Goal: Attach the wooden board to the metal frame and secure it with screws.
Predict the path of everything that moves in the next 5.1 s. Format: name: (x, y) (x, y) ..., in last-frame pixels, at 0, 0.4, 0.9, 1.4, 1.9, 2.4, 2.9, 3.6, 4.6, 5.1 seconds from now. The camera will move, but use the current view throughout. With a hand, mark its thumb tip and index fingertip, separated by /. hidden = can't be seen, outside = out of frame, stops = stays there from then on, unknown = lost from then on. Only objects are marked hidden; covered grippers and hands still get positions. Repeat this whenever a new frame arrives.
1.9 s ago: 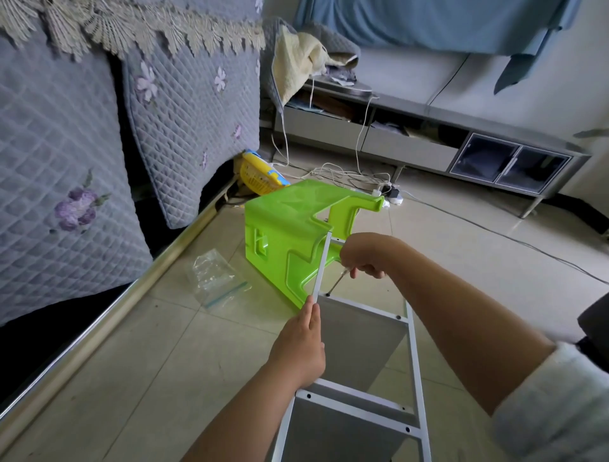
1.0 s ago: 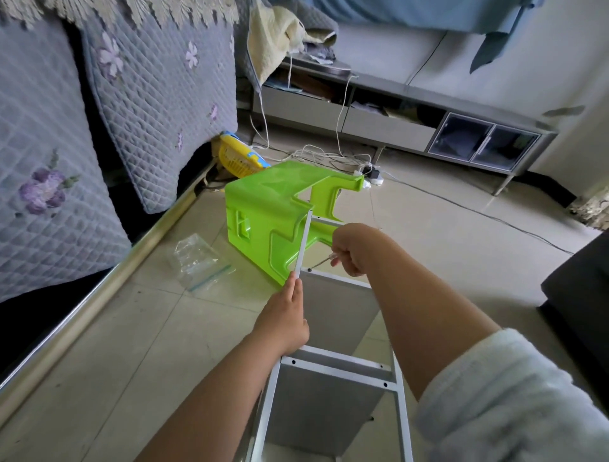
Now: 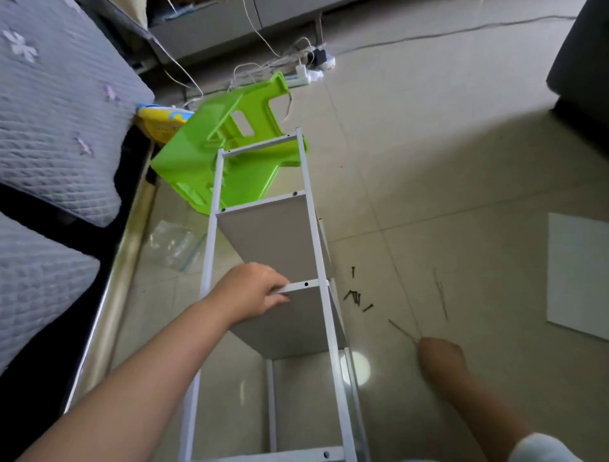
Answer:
white metal rack frame with boards: (281, 300) (275, 304) (273, 304) (275, 305) (272, 307) (276, 312) (275, 311) (272, 311) (273, 307) (270, 311)
black screw: (367, 308) (367, 308) (351, 289) (326, 261) (302, 289) (307, 291) hidden hidden (303, 288) (303, 288)
left hand: (292, 288)/(284, 285) (300, 300)/(285, 307) (295, 303)/(275, 308) (246, 300)/(250, 292) (208, 300)/(214, 295) (204, 309)/(215, 314) (207, 305)/(215, 303) (204, 304)/(213, 303) (296, 274)/(291, 284) (292, 270)/(284, 282)
right hand: (428, 344)/(420, 343) (393, 324)/(385, 318) (369, 306)/(362, 300) (335, 254)/(330, 256) (302, 278)/(305, 279) (311, 275)/(310, 281) (320, 284)/(318, 286) (317, 280)/(315, 283) (429, 356)/(427, 351) (416, 341)/(417, 345)

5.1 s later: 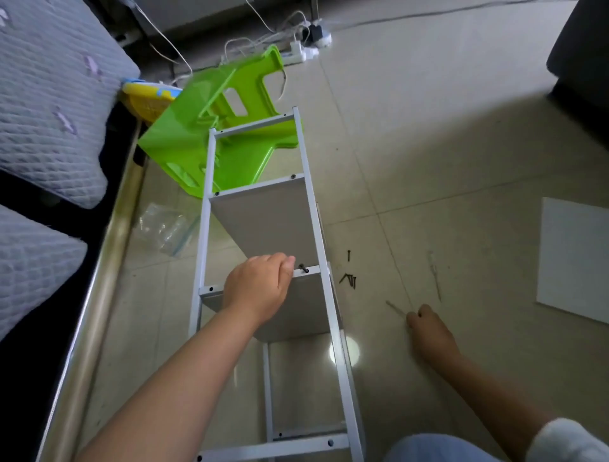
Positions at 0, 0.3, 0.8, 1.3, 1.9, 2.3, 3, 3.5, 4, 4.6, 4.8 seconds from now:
small screwdriver: (404, 314) (396, 262) (304, 230) (299, 242) (301, 247) (297, 245) (295, 245) (300, 247) (302, 246) (306, 254) (298, 248)
white metal rack frame with boards: (268, 291) (274, 285) (277, 282) (278, 286) stops
left hand: (292, 249)/(283, 262) (273, 271)/(255, 237) (242, 300)/(226, 293) (244, 310)/(230, 301) (243, 285)/(217, 249) (245, 289)/(218, 252) (244, 287)/(219, 253) (244, 288)/(220, 253) stops
right hand: (412, 321)/(413, 325) (406, 262)/(404, 257) (294, 205)/(310, 215) (283, 217)/(306, 214) (287, 232)/(309, 223) (281, 222)/(307, 221) (269, 210)/(288, 212) (289, 223)/(304, 221) (269, 226)/(289, 214) (284, 238)/(298, 206) (294, 235)/(291, 235)

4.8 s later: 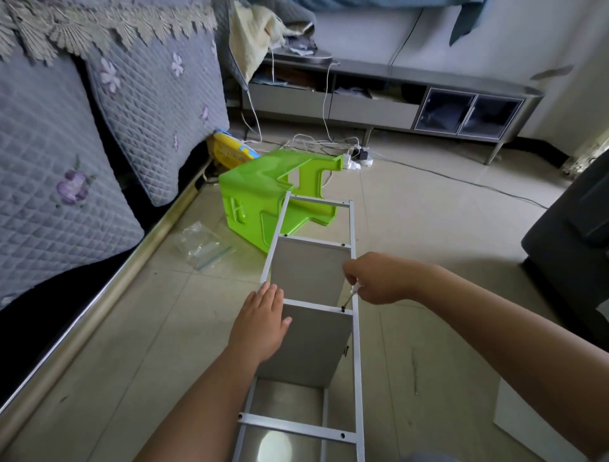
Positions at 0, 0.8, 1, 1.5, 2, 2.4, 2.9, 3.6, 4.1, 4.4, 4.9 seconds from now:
small screwdriver: (354, 290) (351, 302) (354, 299) (357, 295) (360, 291) (363, 292) (356, 298) (349, 302) (356, 298) (354, 299) (352, 303)
left hand: (290, 308)/(281, 277) (289, 307)/(281, 277) (288, 315)/(277, 287) (288, 321)/(277, 292) (279, 342)/(272, 309) (279, 343)/(272, 311) (281, 343)/(273, 310) (287, 309)/(279, 281) (289, 307)/(282, 278) (288, 311)/(280, 282) (280, 341)/(272, 308)
right hand: (356, 280)/(355, 279) (349, 283)/(356, 274) (356, 282)/(352, 272) (364, 280)/(355, 272) (366, 274)/(362, 277) (369, 278)/(358, 279) (358, 279)/(373, 289) (356, 275)/(354, 270) (365, 280)/(366, 274) (358, 281)/(366, 284) (359, 287)/(360, 292)

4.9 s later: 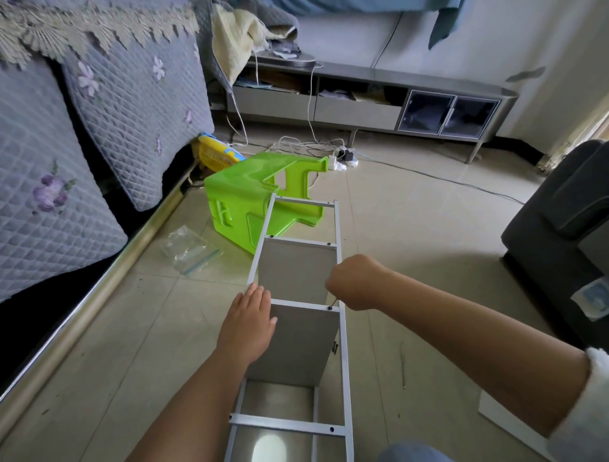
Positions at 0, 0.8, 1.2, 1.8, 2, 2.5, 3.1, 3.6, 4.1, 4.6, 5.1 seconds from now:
small screwdriver: (336, 300) (338, 302) (348, 300) (378, 380) (377, 388) hidden hidden (381, 407) stops
black screw: hidden hidden hidden (353, 334) (353, 334) hidden hidden (361, 289) (272, 279) (255, 299) (256, 302)
black screw: hidden hidden hidden (351, 332) (351, 332) (349, 346) (347, 360) (338, 370) stops
left hand: (268, 342)/(260, 309) (264, 350)/(259, 314) (257, 349)/(254, 315) (355, 283)/(345, 261) (359, 288)/(351, 266) (345, 290)/(345, 264) (342, 289)/(344, 266) (301, 293)/(300, 277) (248, 301)/(254, 298) (248, 302)/(251, 292) (244, 305)/(246, 294)
right hand: (344, 284)/(345, 290) (340, 292)/(340, 289) (353, 293)/(361, 309) (389, 385)/(384, 386) (386, 396)/(382, 395) (337, 355)/(334, 342) (350, 391)/(350, 374) (358, 290)/(357, 291) (280, 276)/(276, 275) (264, 291)/(257, 292) (265, 294)/(260, 296)

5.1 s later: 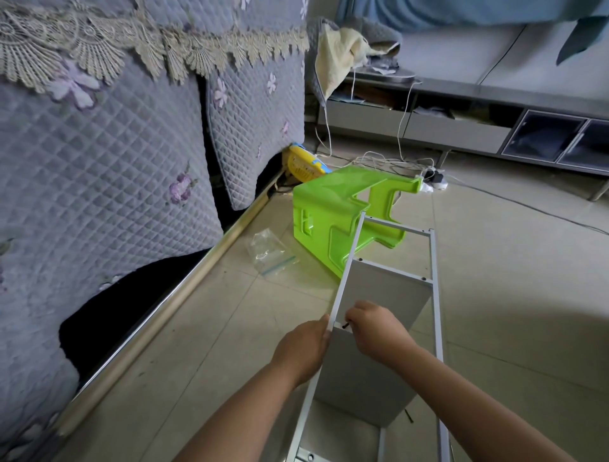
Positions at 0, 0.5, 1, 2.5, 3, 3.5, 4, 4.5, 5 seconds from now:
small screwdriver: outside outside outside outside outside outside (495, 347) (428, 325) (361, 303)
white metal rack frame with boards: (376, 355) (373, 353) (372, 354) (376, 349) (386, 353) (389, 354) (384, 350) (381, 350) (380, 347)
left hand: (331, 324)/(331, 312) (327, 324)/(329, 330) (323, 325)/(321, 329) (333, 347)/(349, 314) (457, 358)/(432, 323) (450, 356)/(431, 326) (391, 347)/(379, 321) (329, 329)/(329, 315) (327, 329)/(333, 309)
right hand: (355, 317)/(347, 317) (348, 319)/(342, 319) (345, 319)/(341, 323) (460, 337)/(450, 330) outside outside (498, 361)/(496, 357) (389, 254)/(386, 259) (368, 271)/(374, 291)

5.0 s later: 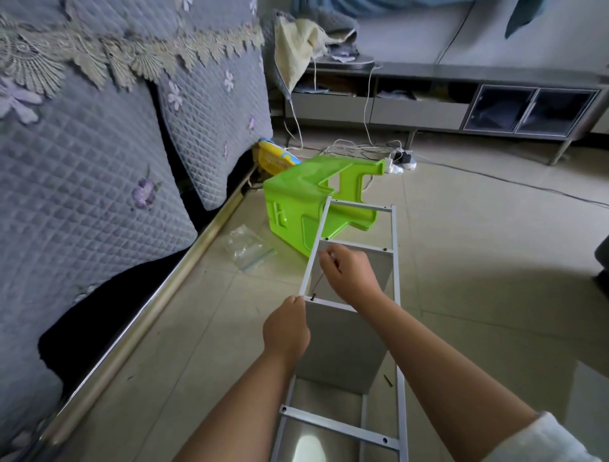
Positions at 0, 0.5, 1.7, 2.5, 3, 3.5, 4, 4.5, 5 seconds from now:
right hand: (322, 249)/(330, 266) (318, 250)/(328, 267) (320, 253)/(323, 269) (320, 252)/(330, 273) (320, 252)/(327, 276) (319, 262)/(327, 268) (310, 260)/(325, 264) (319, 257)/(331, 260) (322, 260)/(331, 261)

